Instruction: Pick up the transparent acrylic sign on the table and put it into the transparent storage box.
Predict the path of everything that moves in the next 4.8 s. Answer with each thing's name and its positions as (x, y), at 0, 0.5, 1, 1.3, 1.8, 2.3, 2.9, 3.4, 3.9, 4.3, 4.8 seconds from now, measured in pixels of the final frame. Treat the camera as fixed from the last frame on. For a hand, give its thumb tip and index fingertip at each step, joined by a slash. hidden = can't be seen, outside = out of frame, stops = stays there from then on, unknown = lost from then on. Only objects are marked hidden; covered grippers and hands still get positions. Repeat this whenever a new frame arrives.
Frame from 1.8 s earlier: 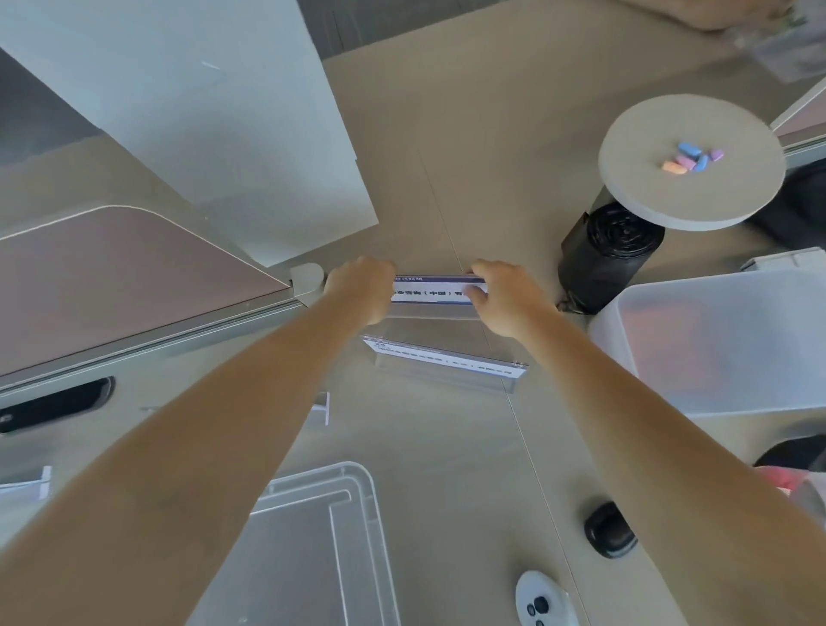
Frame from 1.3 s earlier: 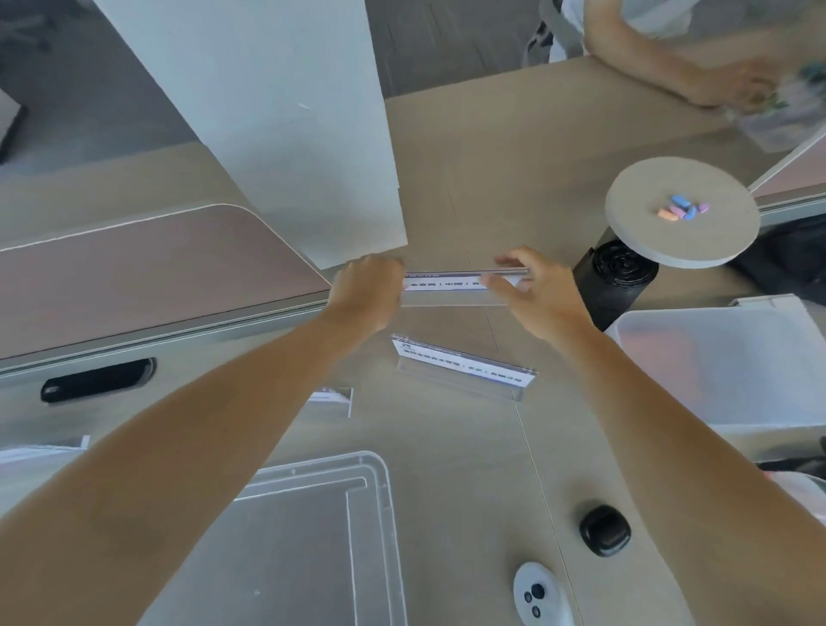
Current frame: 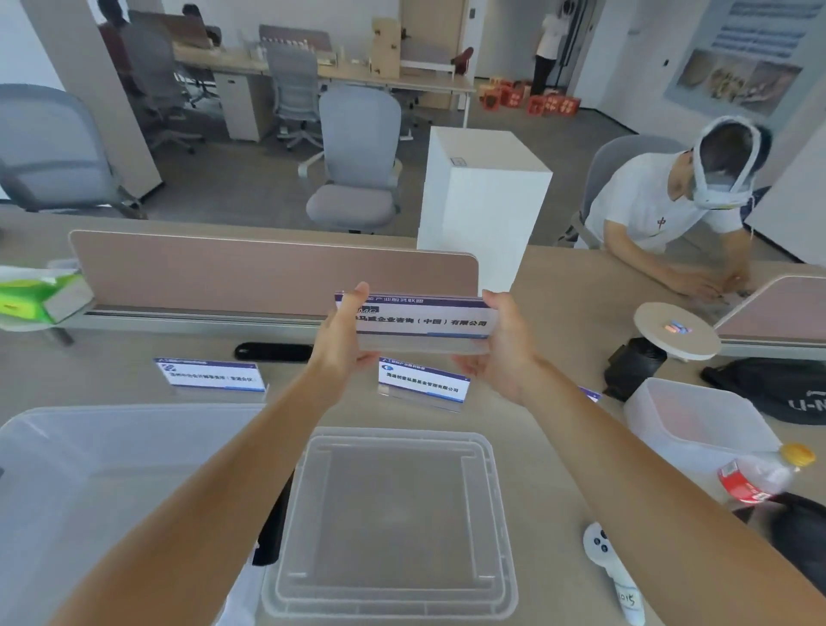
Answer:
acrylic sign with blue and white card: (416, 320) (276, 331) (49, 396) outside (10, 491) (45, 538) (20, 557) (13, 561) (27, 538) stops
left hand: (364, 286)/(378, 302) (192, 283)/(175, 313) outside outside outside outside outside outside outside (20, 387)/(34, 395) (251, 388)/(219, 414)
right hand: (478, 293)/(455, 312) (330, 299)/(310, 331) (127, 322)/(129, 356) outside/(12, 393) (3, 426)/(72, 433) (52, 489)/(46, 501) (37, 502)/(35, 514) (27, 503)/(26, 516) (33, 474)/(36, 497) (73, 389)/(59, 412) (290, 396)/(293, 438)

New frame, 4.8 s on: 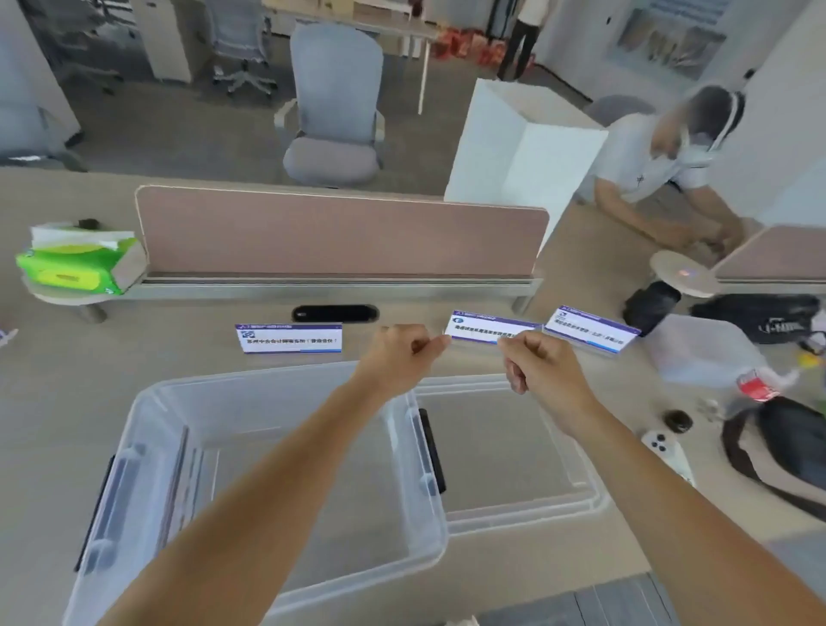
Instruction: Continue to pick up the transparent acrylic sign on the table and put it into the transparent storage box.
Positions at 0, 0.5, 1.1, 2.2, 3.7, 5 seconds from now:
acrylic sign with blue and white card: (591, 330) (591, 330) (591, 330) (604, 335) (604, 371) (469, 403)
left hand: (442, 335)/(417, 360) (577, 353)/(569, 358) (611, 317)/(602, 323) (584, 324)/(574, 314) (622, 393)/(562, 372) (519, 443)/(430, 422)
right hand: (500, 338)/(516, 372) (658, 341)/(668, 359) (680, 333)/(685, 346) (621, 336)/(617, 329) (638, 318)/(599, 323) (501, 327)/(456, 342)

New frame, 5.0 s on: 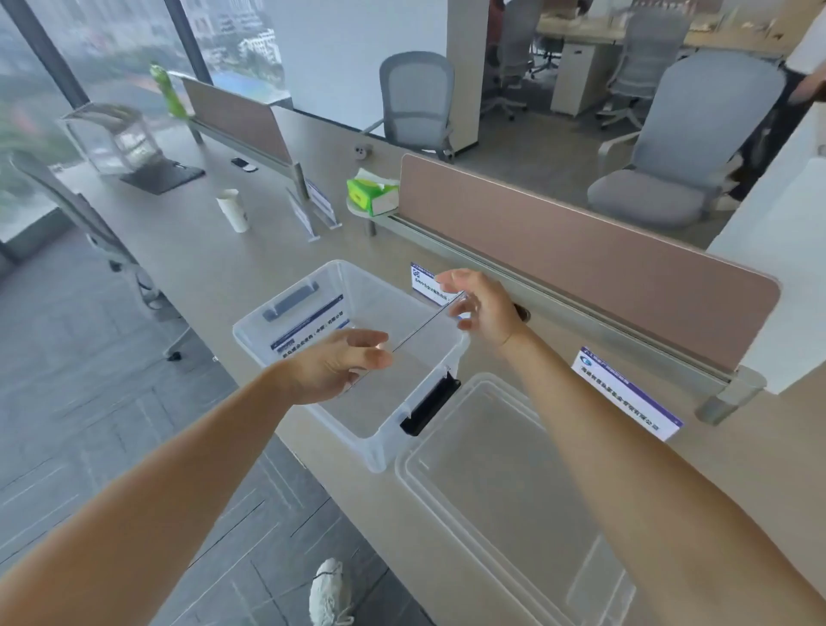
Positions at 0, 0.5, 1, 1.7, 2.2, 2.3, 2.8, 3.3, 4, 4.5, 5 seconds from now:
acrylic sign with blue and white card: (413, 336) (314, 290) (307, 266) (303, 306) (307, 332) (307, 330) (308, 320) (315, 329) (345, 317) stops
left hand: (391, 359)/(395, 340) (296, 303)/(327, 302) (289, 282)/(315, 268) (304, 262)/(310, 255) (308, 273)/(296, 283) (310, 271)/(295, 282) (311, 269)/(293, 278) (310, 268)/(294, 279) (310, 270)/(315, 280) (365, 258)/(370, 260) (434, 288)/(415, 300)
right hand: (448, 279)/(433, 286) (351, 241)/(353, 247) (337, 220)/(349, 239) (332, 291)/(324, 293) (332, 322)/(328, 324) (331, 322)/(322, 324) (330, 316)/(317, 317) (334, 321)/(328, 332) (329, 304)/(338, 318) (359, 273)/(358, 286) (452, 295)/(453, 311)

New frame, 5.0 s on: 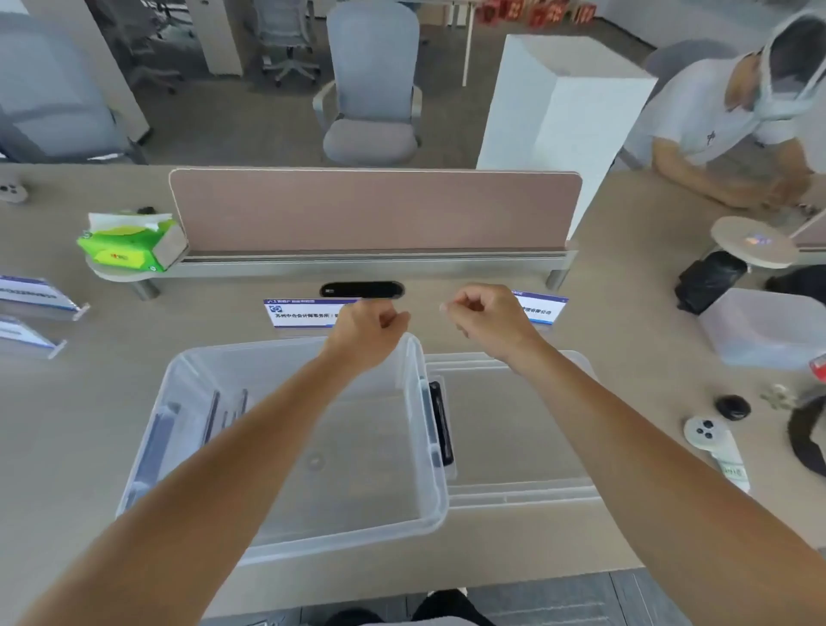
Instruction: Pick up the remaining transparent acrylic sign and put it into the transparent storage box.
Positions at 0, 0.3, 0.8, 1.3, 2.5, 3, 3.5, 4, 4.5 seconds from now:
acrylic sign with blue and white card: (539, 308) (539, 308) (539, 308) (539, 308) (525, 289) (528, 270) (483, 275) (448, 301) (347, 268)
left hand: (402, 312)/(386, 336) (429, 304)/(421, 318) (473, 276)/(458, 299) (502, 260)/(481, 288) (504, 264)/(497, 279) (517, 231)/(479, 246) (490, 219)/(474, 227) (456, 240)/(444, 236) (363, 355)/(321, 292)
right hand: (447, 308)/(457, 322) (556, 301)/(563, 312) (613, 294)/(606, 308) (608, 276)/(589, 292) (566, 278)/(551, 277) (566, 270)/(548, 270) (523, 242)/(517, 266) (455, 303)/(446, 316) (347, 304)/(338, 309)

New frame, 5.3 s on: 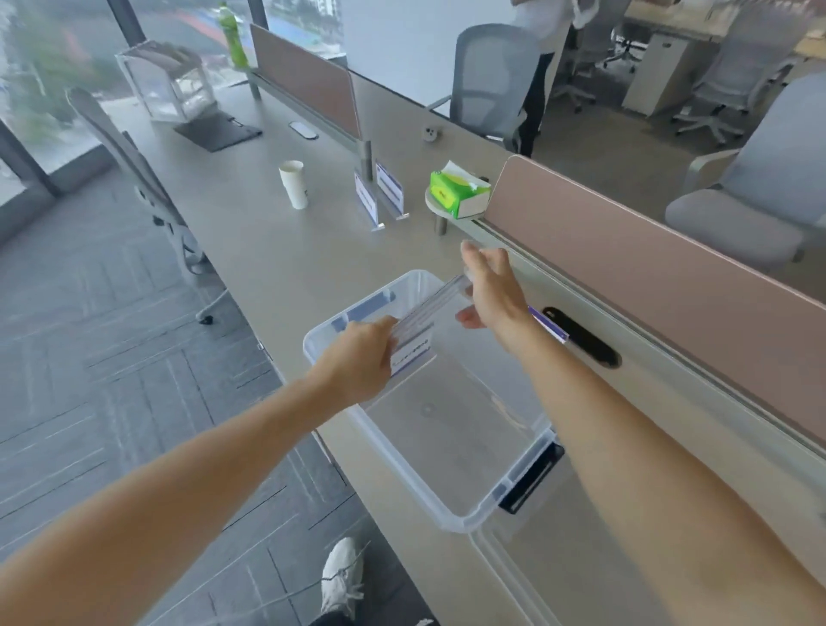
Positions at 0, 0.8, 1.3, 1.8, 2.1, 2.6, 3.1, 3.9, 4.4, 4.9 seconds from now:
acrylic sign with blue and white card: (429, 314) (433, 378) (432, 382) (422, 387) (422, 387) (421, 370) (416, 376) (408, 386) stops
acrylic sign with blue and white card: (547, 325) (547, 325) (547, 325) (547, 325) (547, 325) (547, 325) (547, 325) (547, 325) (547, 325) (524, 315)
left hand: (386, 332)/(387, 341) (391, 410)/(411, 366) (387, 413)/(407, 372) (383, 417)/(393, 381) (385, 415)/(392, 376) (401, 387)/(393, 364) (445, 336)/(443, 350) (450, 251)/(425, 246) (504, 281)/(509, 262) (520, 295)/(505, 291)
right hand: (463, 246)/(466, 267) (447, 353)/(440, 358) (442, 356)/(436, 361) (438, 348)/(429, 357) (438, 346)/(430, 355) (438, 310)/(440, 338) (486, 311)/(485, 331) (548, 288)/(537, 310) (552, 315)/(559, 321) (553, 329)/(555, 340)

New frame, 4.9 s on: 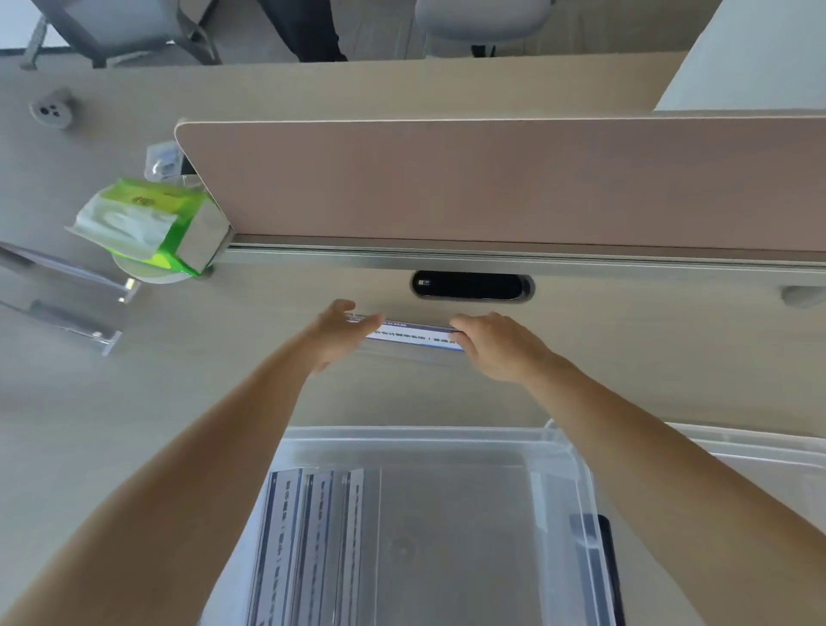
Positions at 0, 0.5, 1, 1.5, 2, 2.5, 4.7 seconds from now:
acrylic sign with blue and white card: (408, 334) (398, 320) (303, 408) (256, 598) outside outside (384, 564)
left hand: (382, 313)/(357, 309) (352, 341)/(339, 309) (264, 454)/(281, 373) outside/(264, 572) outside outside/(292, 568) (372, 620)/outside
right hand: (455, 331)/(466, 339) (459, 313)/(456, 309) (365, 408)/(369, 398) outside/(332, 509) outside/(343, 523) outside/(275, 574) (370, 530)/(393, 574)

